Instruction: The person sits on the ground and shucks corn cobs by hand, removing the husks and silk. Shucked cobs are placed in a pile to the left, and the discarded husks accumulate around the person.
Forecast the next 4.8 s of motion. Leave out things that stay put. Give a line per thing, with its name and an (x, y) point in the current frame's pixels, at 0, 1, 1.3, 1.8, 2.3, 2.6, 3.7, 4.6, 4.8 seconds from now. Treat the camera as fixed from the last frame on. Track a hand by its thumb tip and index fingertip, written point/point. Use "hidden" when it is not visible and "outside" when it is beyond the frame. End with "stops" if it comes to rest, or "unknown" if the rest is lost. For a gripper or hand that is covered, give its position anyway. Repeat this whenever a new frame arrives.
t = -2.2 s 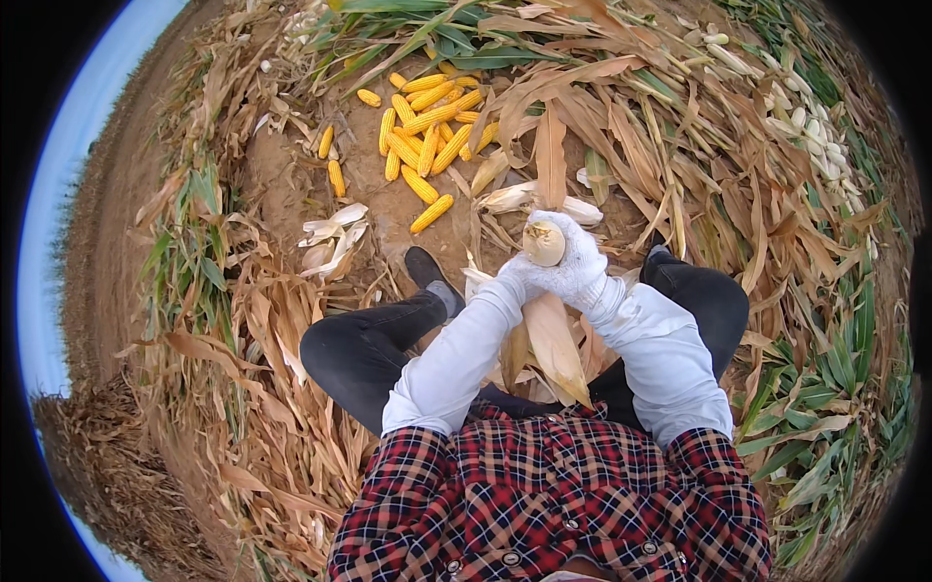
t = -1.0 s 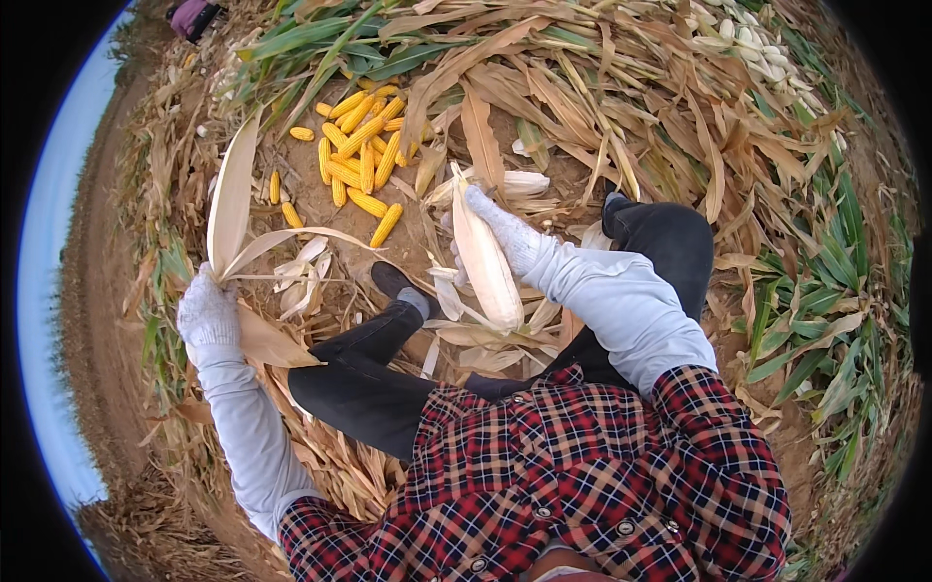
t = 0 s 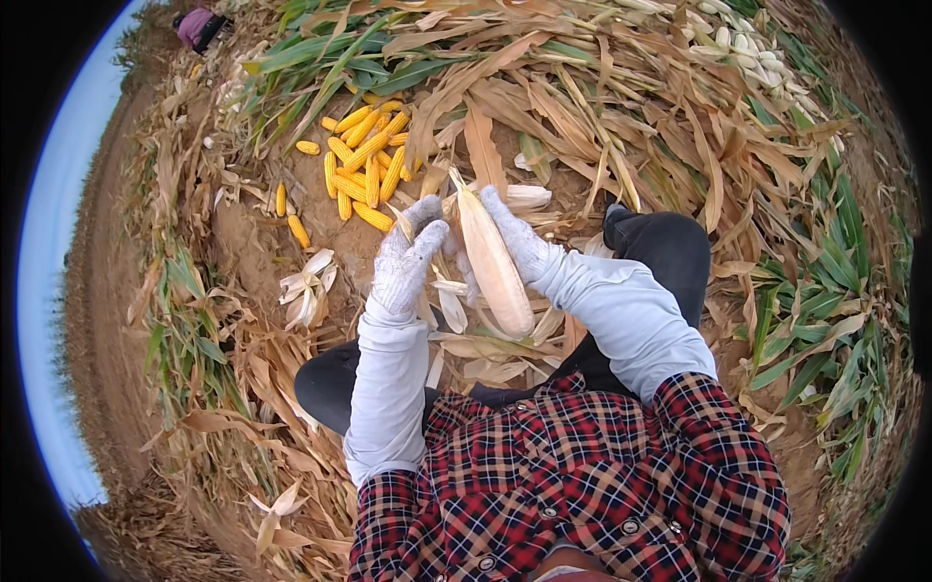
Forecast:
large ear of corn: (492, 262) (470, 259) (469, 255) (467, 258) (468, 253) (478, 252) (484, 241) (479, 251) (480, 234)
left hand: (436, 230)/(432, 207) (428, 223)/(424, 218) (429, 223)/(419, 218) (426, 229)/(424, 228) (425, 220)/(423, 220) (414, 219)/(426, 211) (434, 249)/(437, 243) (430, 210)/(432, 208) (420, 208)/(430, 200)
right hand: (486, 188)/(447, 220) (449, 266)/(453, 233) (449, 269)/(458, 232) (450, 273)/(459, 236) (451, 267)/(460, 233) (456, 239)/(459, 226) (487, 197)/(463, 218) (469, 231)/(462, 223) (482, 223)/(475, 204)

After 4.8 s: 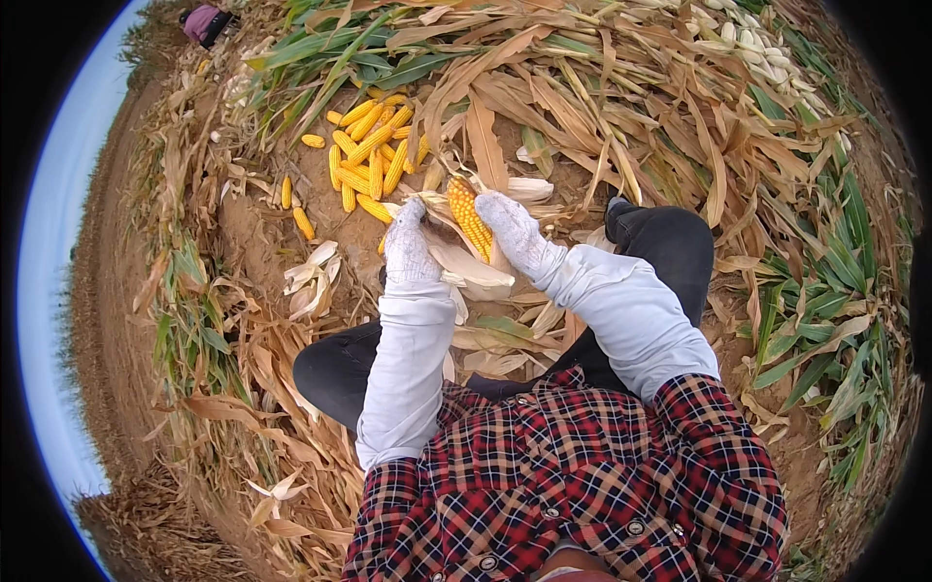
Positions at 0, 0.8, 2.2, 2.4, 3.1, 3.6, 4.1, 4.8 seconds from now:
large ear of corn: (473, 226) (494, 211) (487, 219) (513, 191) (484, 219) (478, 238) (479, 226) (448, 240)
left hand: (414, 200)/(425, 193) (484, 314)/(483, 316) (387, 212)/(403, 203) (346, 257)/(359, 250) (508, 254)/(474, 223) (481, 277)/(486, 246) (491, 274)/(464, 243) (468, 282)/(452, 258)
right hand: (474, 214)/(469, 196) (485, 177)/(485, 176) (484, 186)/(482, 184) (526, 148)/(511, 151) (503, 172)/(486, 172) (513, 158)/(496, 164) (471, 202)/(464, 199) (548, 123)/(528, 144)

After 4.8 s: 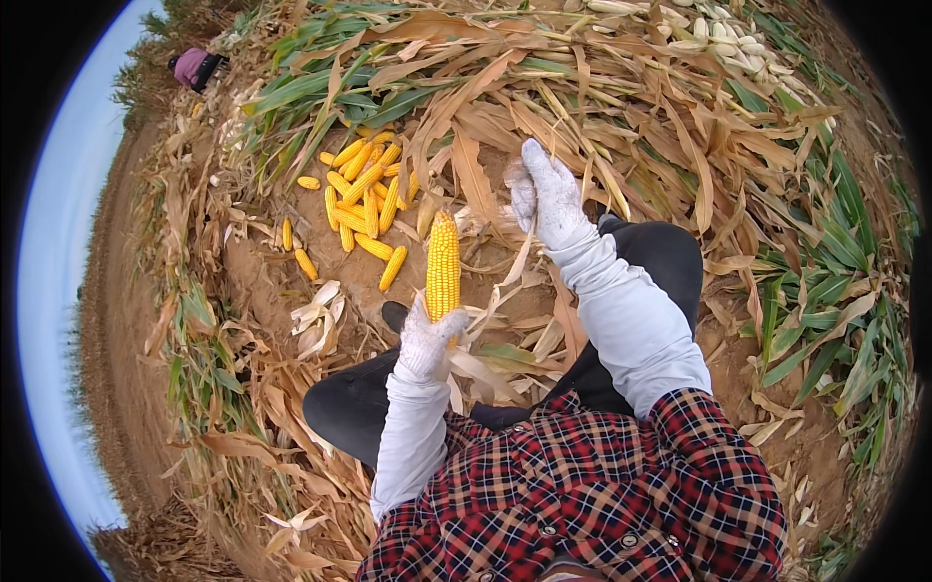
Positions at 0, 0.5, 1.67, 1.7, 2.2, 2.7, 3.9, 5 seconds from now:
large ear of corn: (443, 274) (410, 260) (448, 272) (448, 275) (444, 283) (445, 280) (469, 235) (460, 285)
bunch of thin pale husks: (473, 370) (458, 363) (376, 243) (375, 251) (354, 228) (340, 229) (404, 271) hidden
left hand: (464, 313)/(448, 290) (432, 304)/(417, 280) (416, 259)/(428, 251) (413, 256)/(423, 249) (374, 234)/(396, 230) (356, 235)/(384, 232) (423, 290)/(428, 293) (454, 271)/(462, 264)
right hand: (526, 152)/(510, 174) (467, 294)/(462, 271) (457, 313)/(458, 253) (458, 313)/(457, 254) (465, 319)/(461, 281) (464, 311)/(466, 274) (464, 263)/(471, 239) (466, 328)/(461, 276)

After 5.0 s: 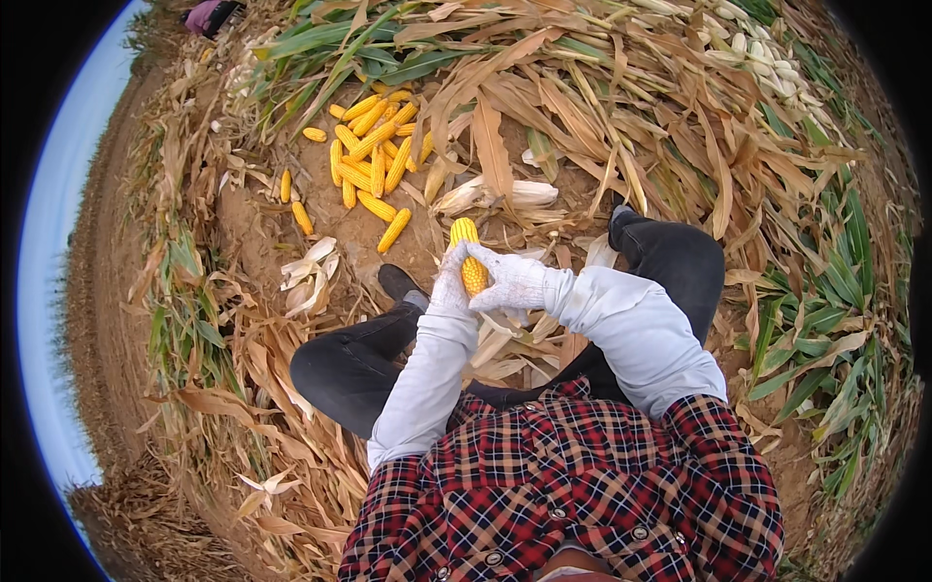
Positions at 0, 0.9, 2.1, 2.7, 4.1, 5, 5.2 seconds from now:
large ear of corn: (469, 258) (353, 133) (349, 98) stops
plump ear of corn: (530, 192) (530, 192) (535, 192) (534, 199) (484, 204) (534, 156) (598, 128)
left hand: (462, 242)/(471, 236) (428, 211)/(430, 213) (522, 195)/(520, 189) (516, 209)/(511, 204) (457, 177)/(451, 166) (503, 267)/(504, 257) (501, 331)/(512, 313)
right hand: (474, 304)/(471, 248) (486, 312)/(476, 301) (522, 302)/(507, 273) (525, 296)/(510, 271) (482, 225)/(498, 201) (546, 158)/(539, 155) (597, 126)/(580, 129)

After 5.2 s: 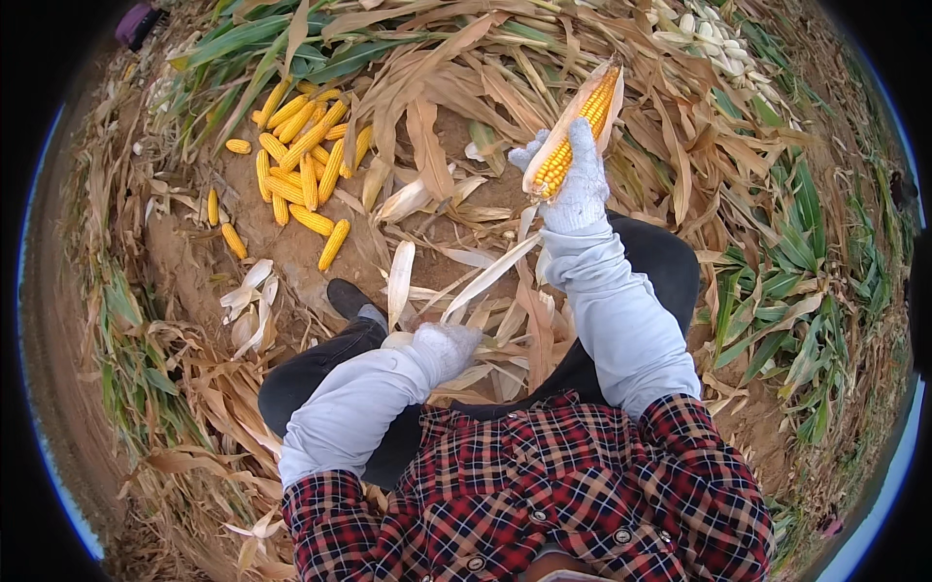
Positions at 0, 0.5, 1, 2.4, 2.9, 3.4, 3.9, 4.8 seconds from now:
plump ear of corn: (574, 134) (444, 209) (434, 248) (437, 251) (436, 249) (438, 252) (445, 253) (510, 179)
pinkish corn husk with silk: hidden hidden hidden (425, 290) (431, 291) (424, 296) (425, 287) (438, 266)
left hand: (467, 350)/(473, 328) (409, 209)/(415, 195) (423, 230)/(411, 199) (400, 222)/(390, 205) (408, 222)/(386, 200) (390, 222)/(387, 209) (411, 225)/(390, 217) (425, 258)/(407, 223)
right hand: (564, 126)/(539, 128) (475, 196)/(440, 208) (455, 225)/(431, 223) (424, 252)/(418, 240) (417, 261)/(426, 231) (416, 261)/(425, 232) (420, 262)/(438, 231) (509, 154)/(501, 149)

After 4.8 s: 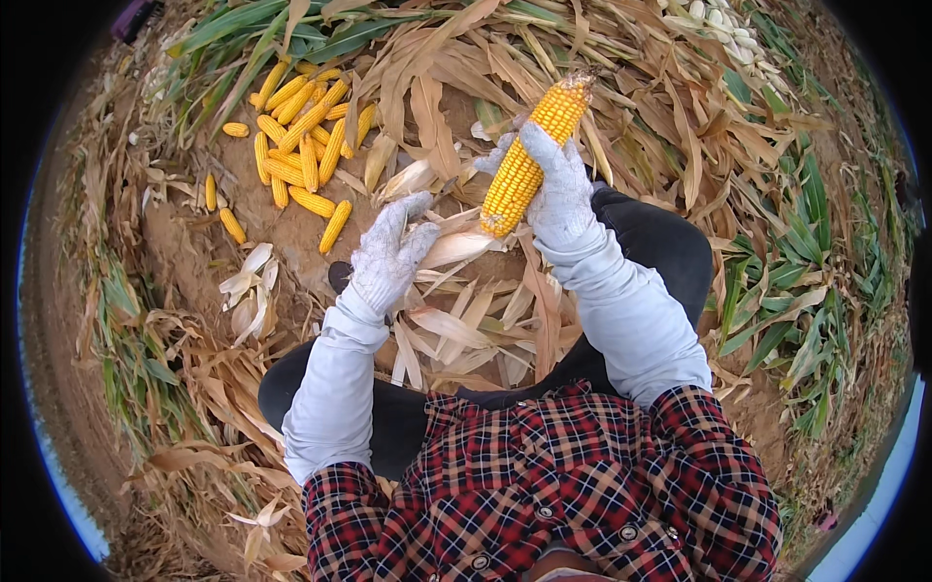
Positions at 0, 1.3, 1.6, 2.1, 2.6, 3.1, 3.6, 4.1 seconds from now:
plump ear of corn: (532, 157) (512, 184) (499, 178) (484, 227) (482, 221) (459, 199) (470, 209) (439, 247)
pinkish corn husk with silk: (451, 244) (387, 292) hidden hidden hidden hidden hidden hidden
left hand: (438, 237)/(420, 199) (496, 312)/(492, 279) (472, 239)/(468, 219) (473, 288)/(488, 265) (469, 274)/(450, 234) (461, 261)/(440, 229) (461, 265)/(438, 232) (441, 259)/(444, 267)
right hand: (533, 131)/(523, 126) (534, 130)/(494, 147) (512, 141)/(487, 148) (527, 131)/(491, 128) (534, 128)/(495, 134) (528, 155)/(515, 117) (514, 145)/(490, 136) (552, 126)/(520, 130)

